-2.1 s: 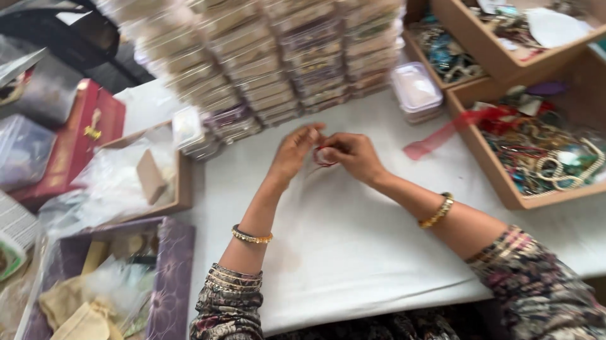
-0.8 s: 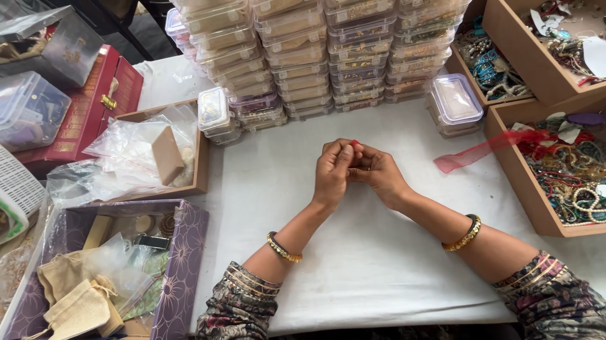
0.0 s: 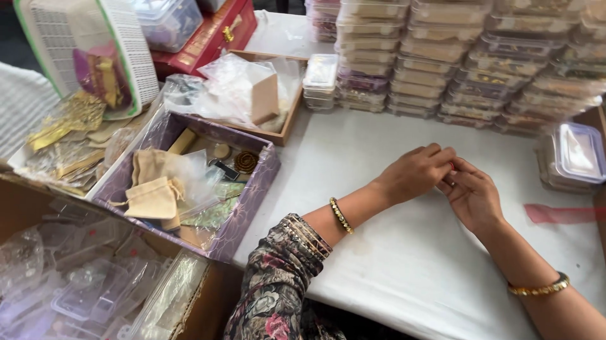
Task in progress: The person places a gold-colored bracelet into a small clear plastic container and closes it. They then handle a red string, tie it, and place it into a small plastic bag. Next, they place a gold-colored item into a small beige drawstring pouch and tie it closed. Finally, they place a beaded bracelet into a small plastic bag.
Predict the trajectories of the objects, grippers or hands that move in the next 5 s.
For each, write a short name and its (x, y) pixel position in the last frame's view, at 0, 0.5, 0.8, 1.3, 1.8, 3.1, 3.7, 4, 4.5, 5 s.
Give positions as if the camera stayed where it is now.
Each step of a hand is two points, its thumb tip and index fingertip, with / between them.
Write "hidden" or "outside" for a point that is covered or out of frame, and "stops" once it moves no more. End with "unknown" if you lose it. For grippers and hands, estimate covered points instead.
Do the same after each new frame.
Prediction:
red string: hidden hidden hidden (443, 177) (439, 178) (431, 180) (439, 181) stops
small clear plastic bag: hidden hidden hidden hidden hidden (423, 186) (426, 174) (431, 165) (433, 173) (435, 179)
left hand: (442, 171)/(442, 171) (437, 174)/(439, 166) (442, 185)/(465, 163) (241, 59)/(243, 56) (222, 56)/(219, 58) (414, 189)/(432, 174) (427, 183)/(427, 167) (427, 176)/(424, 166) stops
right hand: (456, 170)/(441, 156) (444, 173)/(433, 167) (446, 175)/(437, 171) (461, 176)/(451, 172) (455, 175)/(446, 170) (446, 181)/(438, 174) (453, 178)/(441, 171) (453, 178)/(441, 173) (446, 179)/(441, 168) (446, 181)/(448, 169)

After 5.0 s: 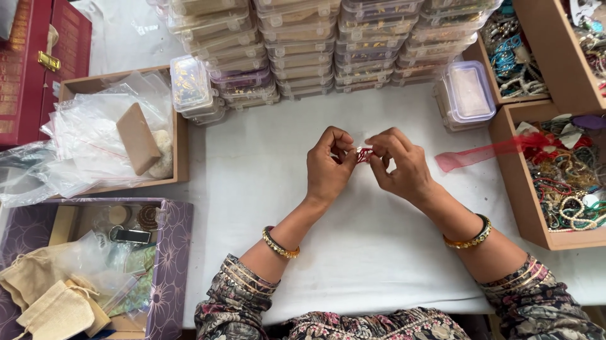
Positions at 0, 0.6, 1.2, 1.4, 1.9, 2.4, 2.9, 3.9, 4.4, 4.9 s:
red string: (364, 155) (362, 158) (359, 158) (360, 165) (359, 161) (359, 157) (360, 155) (365, 154) (359, 157) (352, 162)
small clear plastic bag: (362, 155) (361, 158) (358, 159) (360, 160) (364, 145) (357, 141) (363, 141) (367, 149) (360, 152) (355, 153)
left hand: (356, 150)/(350, 143) (360, 150)/(351, 143) (352, 150)/(349, 137) (356, 148)/(348, 127) (357, 146)/(359, 145) (344, 138)/(337, 134) (357, 153)/(355, 132) (356, 144)/(352, 131) (311, 322)/(312, 324) (304, 296)/(297, 279)
right hand: (373, 153)/(371, 141) (378, 162)/(366, 155) (360, 168)/(364, 159) (366, 162)/(372, 158) (372, 150)/(382, 126) (373, 147)/(375, 143) (371, 151)/(371, 134) (370, 152)/(368, 146) (364, 157)/(364, 148) (357, 160)/(356, 152)

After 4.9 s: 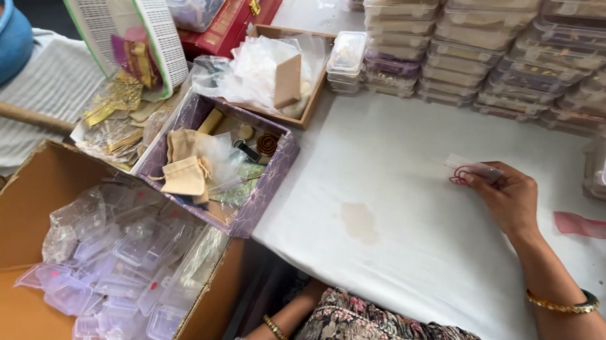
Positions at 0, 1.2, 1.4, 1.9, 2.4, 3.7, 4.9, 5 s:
red string: (461, 176) (462, 172) (463, 172) (465, 173) (467, 172) (462, 173) (483, 168) (477, 173)
small clear plastic bag: (469, 169) (469, 164) (471, 164) (473, 165) (474, 164) (469, 166) (490, 164) (484, 170)
shiny gold pouch: (116, 96) (116, 96) (116, 96) (116, 96) (116, 96) (100, 94) (460, 175) (461, 174)
left hand: (338, 282)/(339, 264) (284, 307)/(305, 282) (234, 209)/(249, 182) (218, 91)/(224, 77) (192, 132)/(204, 123) (129, 115)/(125, 97) (433, 156)/(441, 156) (443, 161)/(449, 156)
right hand: (468, 176)/(470, 169) (470, 173)/(476, 168) (472, 173)/(477, 167) (473, 175)/(479, 169) (475, 174)/(482, 167) (469, 175)/(477, 168) (492, 171)/(491, 164) (488, 173)/(487, 165)

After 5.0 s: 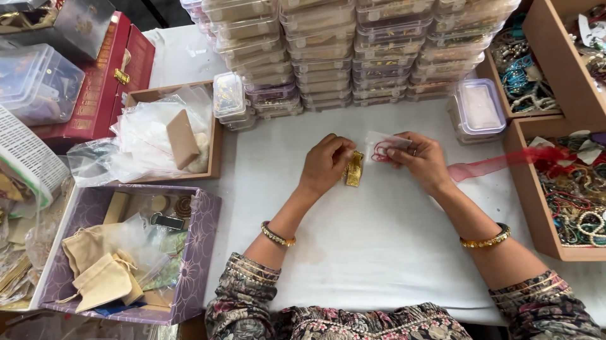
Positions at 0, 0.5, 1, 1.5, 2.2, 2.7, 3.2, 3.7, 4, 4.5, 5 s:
red string: (383, 152) (372, 161) (364, 161) (369, 167) hidden hidden (361, 172) (371, 169) (371, 163) (375, 164) (385, 157)
small clear plastic bag: (386, 147) (375, 153) (370, 158) (372, 165) (369, 164) (381, 163) (362, 167) (372, 161) (372, 159) (374, 164) (387, 157)
shiny gold pouch: (352, 168) (331, 155) (331, 155) (331, 155) (331, 155) (331, 155) (331, 155) (331, 155) (331, 155) (331, 155) (345, 164)
left hand: (351, 154)/(354, 148) (364, 162)/(362, 159) (369, 166)/(369, 157) (368, 164)/(367, 161) (372, 165)/(378, 150) (374, 164)/(377, 162) (357, 156)/(355, 160) (360, 165)/(370, 159) (369, 170)/(372, 148) (368, 167)/(369, 162) (361, 159)/(358, 152)
right hand: (390, 149)/(387, 143) (381, 160)/(383, 144) (377, 168)/(381, 168) (369, 174)/(370, 164) (371, 171)/(369, 162) (381, 163)/(394, 154) (372, 172)/(383, 158) (378, 168)/(381, 156) (376, 170)/(377, 153) (370, 177)/(374, 154) (383, 165)/(385, 155)

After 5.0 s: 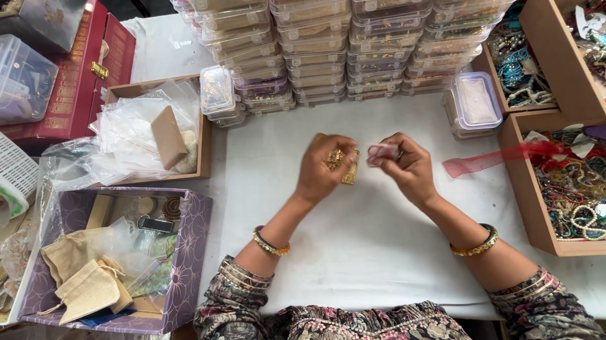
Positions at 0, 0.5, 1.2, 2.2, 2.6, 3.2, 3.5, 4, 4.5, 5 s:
red string: (380, 153) (370, 155) (368, 156) (367, 156) (368, 156) (371, 156) (373, 154) (379, 148) (377, 142) (388, 137)
small clear plastic bag: (382, 153) (372, 155) (372, 155) (372, 156) (372, 155) (375, 156) (377, 154) (383, 147) (381, 142) (391, 136)
shiny gold pouch: (341, 163) (343, 160) (335, 152) (336, 152) (345, 160) (226, 131) outside (112, 220) (81, 221) (81, 221)
left hand: (356, 155)/(353, 148) (342, 166)/(345, 150) (343, 165)/(344, 150) (342, 162)/(347, 155) (343, 169)/(339, 151) (224, 138)/(222, 142) outside (101, 236)/(122, 218) outside outside
right hand: (378, 161)/(380, 151) (378, 163)/(375, 144) (372, 164)/(373, 144) (372, 163)/(372, 146) (373, 160)/(374, 145) (375, 160)/(377, 144) (379, 158)/(384, 144) (385, 153)/(392, 144) (385, 150)/(391, 139) (394, 142)/(400, 131)

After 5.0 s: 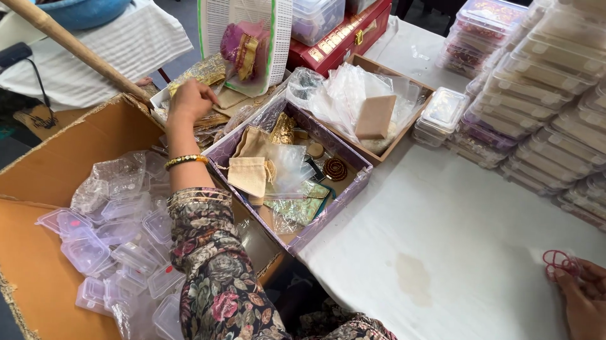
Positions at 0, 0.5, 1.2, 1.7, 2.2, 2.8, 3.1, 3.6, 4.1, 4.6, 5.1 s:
red string: (557, 263) (557, 261) (561, 263) (590, 271) (573, 269) (536, 276) (546, 280) hidden hidden hidden hidden
small clear plastic bag: (562, 265) (560, 264) (565, 267) (593, 276) (573, 269) (539, 276) (546, 280) hidden hidden hidden hidden
beige drawstring pouch: hidden hidden (473, 173) (524, 273) (509, 240) (521, 239) (524, 241) (553, 261) (553, 295) (567, 302) (581, 292)
left hand: (211, 106)/(218, 104) (226, 108)/(227, 101) (487, 159)/(494, 156) (525, 259)/(532, 248) (508, 270)/(514, 264) (525, 266)/(529, 265) (544, 275)/(552, 271) (542, 284)/(555, 278) (543, 275)/(554, 274) (562, 292)/(564, 288) (557, 296)/(570, 273)
right hand: (561, 272)/(576, 268) (559, 270)/(569, 266) (571, 275)/(579, 265) (593, 279)/outside (580, 277)/(589, 269) (560, 283)/(553, 281) (560, 283)/(561, 282) (567, 283)/(577, 287) (541, 302)/(574, 281) (559, 309)/(586, 293) (587, 299)/outside

